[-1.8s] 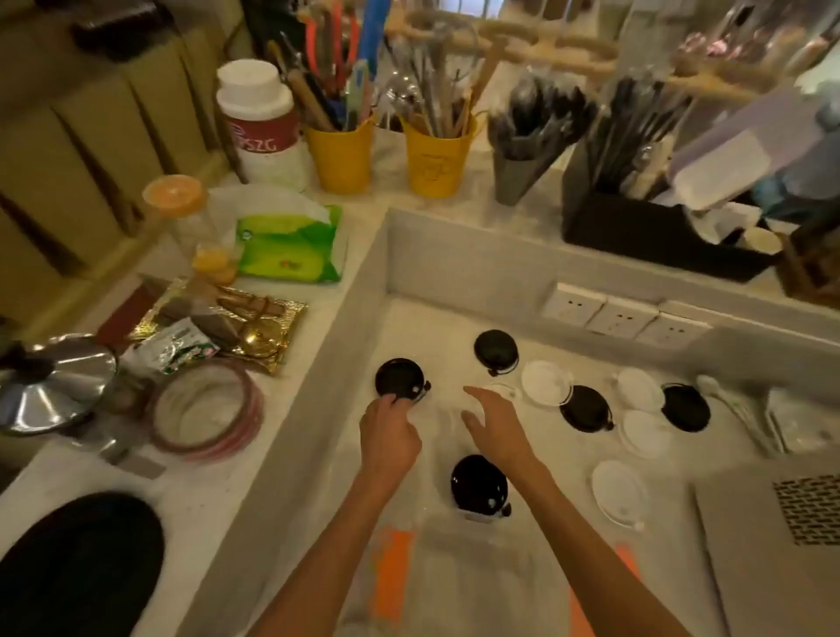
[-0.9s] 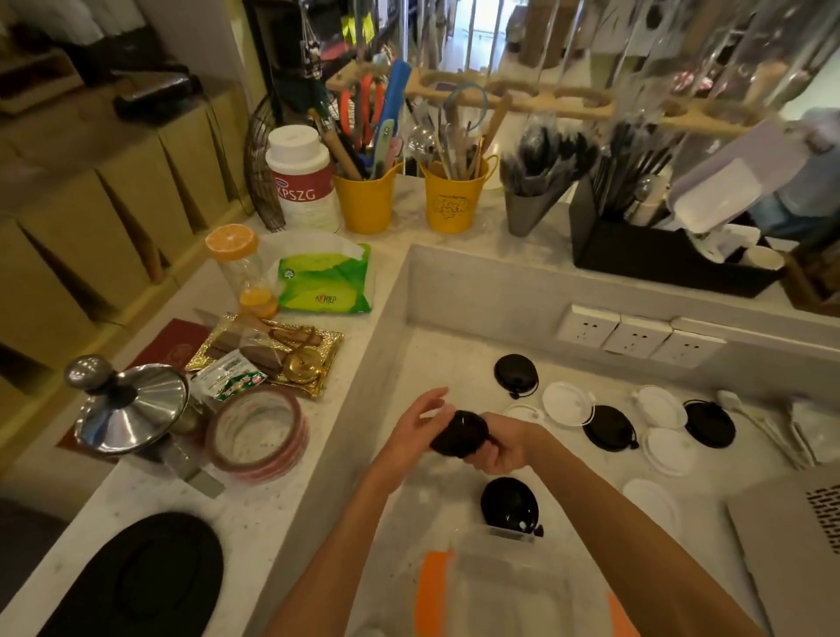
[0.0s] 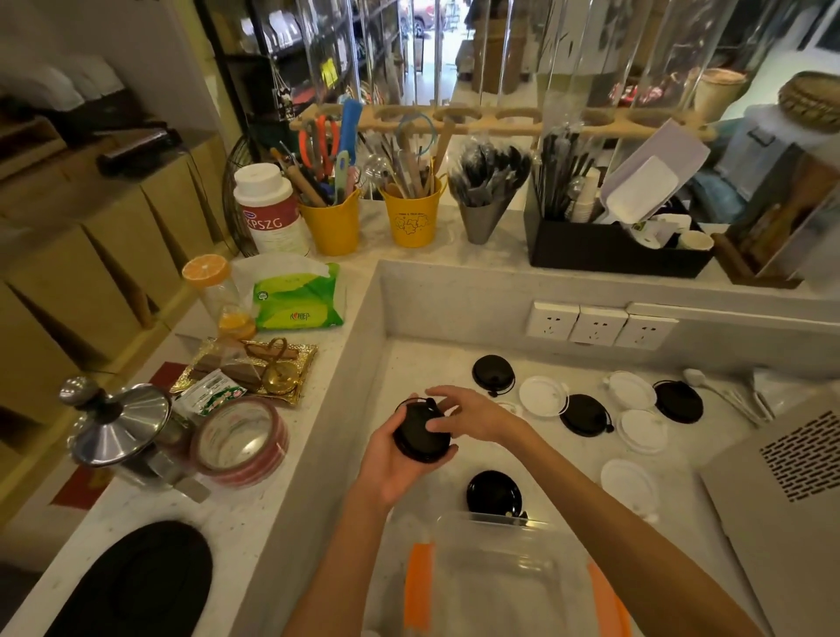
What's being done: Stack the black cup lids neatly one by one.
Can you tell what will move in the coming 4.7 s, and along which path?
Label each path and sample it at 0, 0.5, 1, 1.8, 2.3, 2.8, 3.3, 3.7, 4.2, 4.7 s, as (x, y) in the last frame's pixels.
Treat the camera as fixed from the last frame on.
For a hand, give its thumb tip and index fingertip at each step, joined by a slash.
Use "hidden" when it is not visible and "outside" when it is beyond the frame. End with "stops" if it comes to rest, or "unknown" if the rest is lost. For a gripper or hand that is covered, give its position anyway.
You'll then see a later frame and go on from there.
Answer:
black cup lid: (495, 498) (494, 507) (481, 407) (431, 422) (440, 423) (422, 406) (409, 396) hidden hidden hidden
black cup lid: (493, 373) (493, 373) (493, 373) (493, 373) (493, 373) (489, 371) (460, 358) (419, 394) (428, 405) (473, 381)
left hand: (416, 409)/(431, 402) (404, 423)/(426, 418) (418, 420)/(430, 418) (424, 396)/(445, 399) (432, 393)/(452, 401) (420, 384)/(432, 388) (380, 365)/(413, 372) (375, 372)/(422, 365) (399, 379)/(432, 373) (451, 347)/(473, 356)
right hand: (428, 423)/(427, 392) (493, 506)/(499, 481) (498, 406)/(501, 383) (418, 428)/(429, 415) (434, 412)/(439, 413) (496, 385)/(477, 361) (455, 363)/(466, 337) (408, 373)/(435, 387) (416, 375)/(445, 408) (495, 332)/(504, 347)

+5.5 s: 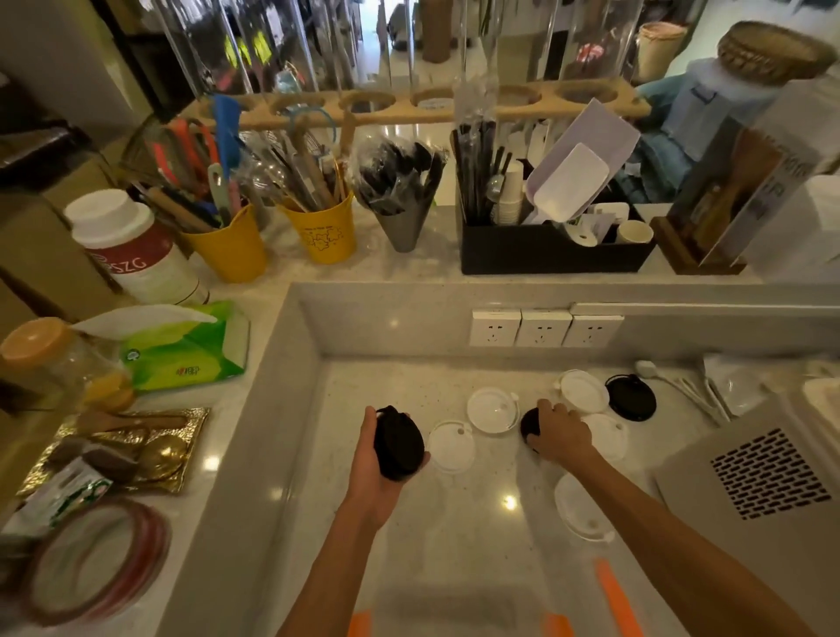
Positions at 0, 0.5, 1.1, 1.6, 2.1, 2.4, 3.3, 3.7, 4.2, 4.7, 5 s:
black cup lid: (399, 444) (384, 474) hidden hidden hidden hidden hidden hidden hidden hidden hidden
black cup lid: (538, 427) (412, 435) (362, 484) (373, 478) (443, 461) (499, 435) (433, 447) (397, 471) hidden hidden hidden
black cup lid: (630, 397) (630, 397) (630, 397) (630, 397) (630, 397) (630, 397) (618, 386) (429, 436) (368, 471) (381, 480) (369, 478)
left hand: (376, 410)/(403, 413) (350, 431)/(396, 428) (331, 444)/(372, 440) (346, 448)/(382, 441) (430, 421)/(457, 421) (506, 406)/(515, 406) (441, 417)/(450, 410) (395, 433)/(417, 422) (353, 445)/(374, 428) (373, 445)/(396, 433) (370, 457)/(389, 437)
right hand: (529, 436)/(546, 411) (420, 467)/(395, 409) (371, 511)/(327, 467) (362, 503)/(368, 435) (438, 474)/(429, 421) (560, 371)/(561, 356) (601, 384)/(634, 371) (420, 442)/(424, 402) (358, 480)/(362, 435) (378, 503)/(371, 443) (378, 466)/(390, 411)

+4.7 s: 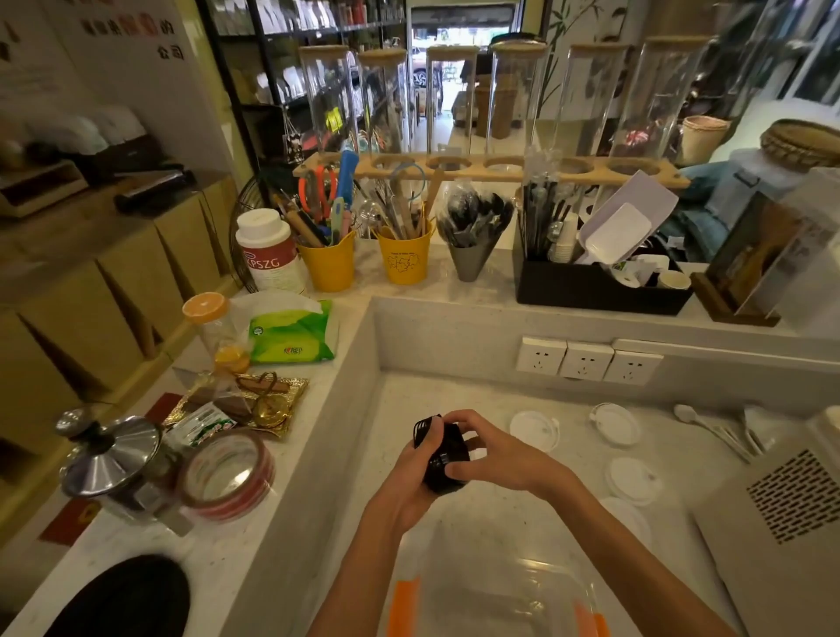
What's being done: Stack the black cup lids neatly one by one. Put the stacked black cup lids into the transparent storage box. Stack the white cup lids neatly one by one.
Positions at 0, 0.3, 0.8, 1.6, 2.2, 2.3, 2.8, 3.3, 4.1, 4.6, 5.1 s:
black cup lid: (444, 456) (435, 451) (473, 439) (497, 630) (460, 635) outside outside outside outside outside outside
left hand: (443, 420)/(457, 421) (443, 426)/(453, 419) (461, 451)/(460, 438) (436, 550)/(442, 525) (433, 553)/(446, 537) (433, 554)/(446, 537) (433, 553)/(446, 536) (433, 554)/(446, 537) (434, 553)/(447, 536) (437, 551)/(448, 537) (511, 494)/(515, 486)
right hand: (445, 467)/(440, 420) (449, 433)/(457, 397) (474, 456)/(481, 434) (504, 624)/(500, 592) (458, 622)/(463, 587) (457, 621)/(464, 585) outside/(455, 607) outside/(448, 598) outside/(440, 613) (535, 592)/(530, 556) (630, 525)/(648, 509)

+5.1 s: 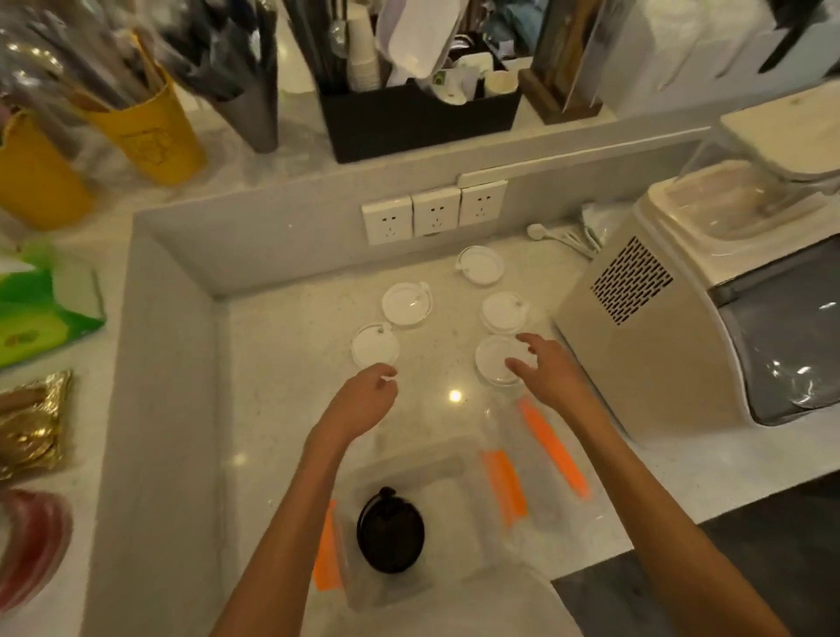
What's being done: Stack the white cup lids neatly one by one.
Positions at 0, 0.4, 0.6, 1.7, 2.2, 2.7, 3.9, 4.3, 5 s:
white cup lid: (501, 359) (502, 352) (460, 322) (278, 372) hidden hidden hidden hidden hidden
white cup lid: (375, 347) (375, 347) (375, 347) (304, 362) (342, 341) (329, 344) hidden hidden hidden
white cup lid: (407, 303) (407, 303) (407, 303) (407, 303) (407, 303) (403, 302) (366, 323) (389, 320) (349, 343)
white cup lid: (480, 265) (480, 265) (480, 265) (480, 265) (480, 265) (480, 265) (480, 265) (469, 266) (380, 325)
left hand: (393, 382)/(397, 370) (488, 350)/(479, 348) (430, 306)/(454, 323) (275, 367)/(289, 346) (326, 316)/(343, 309) (317, 319)/(336, 315) (380, 304)/(375, 290) (398, 293)/(397, 296) (330, 301)/(362, 298)
right hand: (506, 359)/(518, 336) (523, 352)/(524, 339) (486, 320)/(475, 312) (286, 383)/(296, 331) (321, 364)/(315, 313) (396, 319)/(394, 276) (358, 353)/(375, 307) (454, 268)/(464, 245) (378, 295)/(367, 286)

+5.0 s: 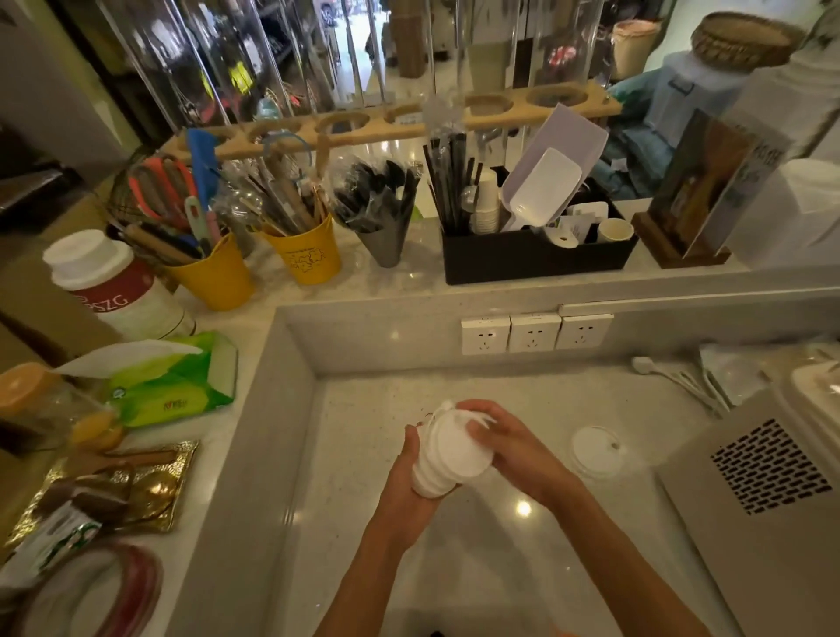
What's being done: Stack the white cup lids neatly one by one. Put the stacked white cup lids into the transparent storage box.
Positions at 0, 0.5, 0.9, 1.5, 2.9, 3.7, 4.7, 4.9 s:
white cup lid: (461, 443) (439, 461) (470, 464) (442, 474) hidden hidden hidden hidden
white cup lid: (597, 452) (597, 452) (597, 452) (588, 448) (391, 535) (422, 507) outside outside
left hand: (419, 419)/(449, 416) (443, 441)/(440, 414) (486, 445)/(481, 423) (454, 450)/(453, 436) (383, 503)/(406, 474) (413, 526)/(406, 489) outside outside
right hand: (466, 421)/(457, 407) (438, 474)/(442, 428) (468, 477)/(473, 431) (564, 450)/(600, 434) (385, 570)/(366, 498) (418, 541)/(437, 482) outside/(480, 601) outside/(453, 615)

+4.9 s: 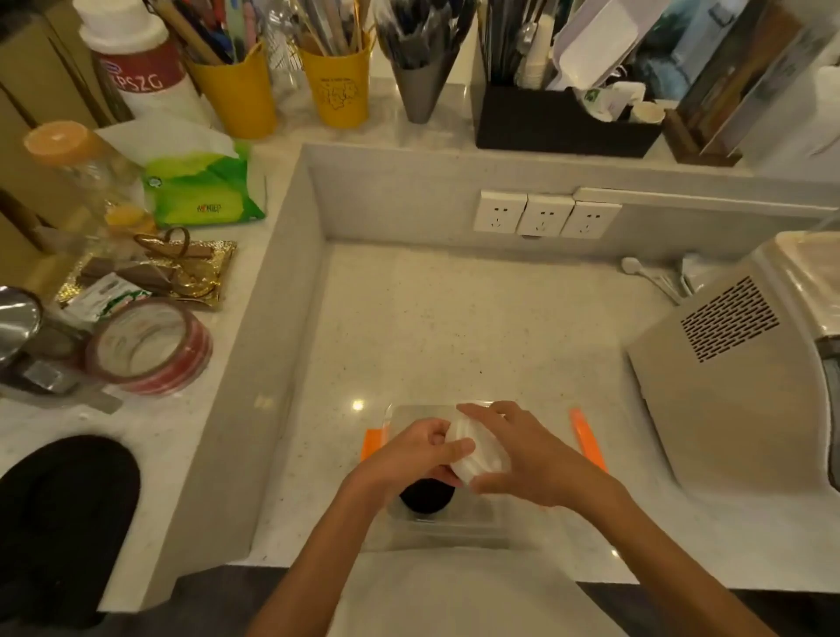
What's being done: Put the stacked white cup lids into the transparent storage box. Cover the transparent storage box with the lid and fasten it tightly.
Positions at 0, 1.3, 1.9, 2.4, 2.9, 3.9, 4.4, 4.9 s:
black cup lid: (427, 490) (424, 461) stops
white cup lid: (478, 449) (481, 467) (483, 471) stops
transparent box lid with orange handle: (595, 457) (595, 457) (595, 457) (595, 457) (595, 457) (595, 457) (588, 427) (494, 327)
left hand: (477, 441)/(478, 438) (428, 465)/(433, 431) (428, 483)/(435, 437) (429, 478)/(437, 423) (434, 449)/(431, 421) (557, 384)/(557, 371) (567, 372)/(554, 378) (425, 308)/(428, 306)
right hand: (466, 484)/(458, 404) (450, 486)/(477, 441) (476, 486)/(482, 445) (471, 485)/(485, 445) (530, 439)/(534, 418) (649, 511)/(662, 522) (640, 495)/(649, 487) (578, 339)/(585, 313)

